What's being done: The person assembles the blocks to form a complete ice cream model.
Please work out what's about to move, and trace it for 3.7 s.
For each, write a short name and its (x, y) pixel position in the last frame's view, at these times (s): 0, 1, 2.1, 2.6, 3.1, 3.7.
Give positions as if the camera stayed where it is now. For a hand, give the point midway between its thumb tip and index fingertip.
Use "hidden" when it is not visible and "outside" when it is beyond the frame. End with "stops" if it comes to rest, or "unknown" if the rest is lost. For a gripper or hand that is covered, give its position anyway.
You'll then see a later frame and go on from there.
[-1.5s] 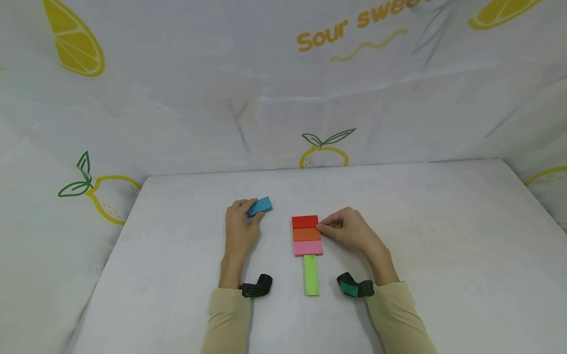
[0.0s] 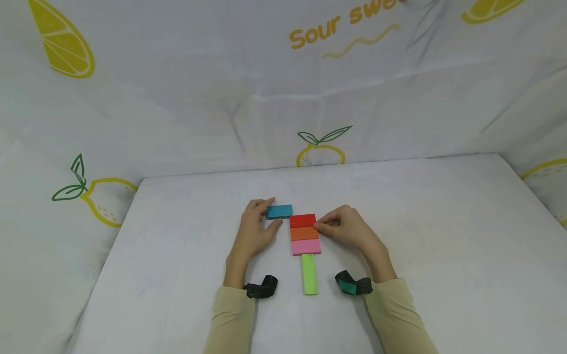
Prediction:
blue rectangular block: (280, 211) (286, 210) (297, 209) stops
left hand: (283, 210) (283, 211) (292, 211) stops

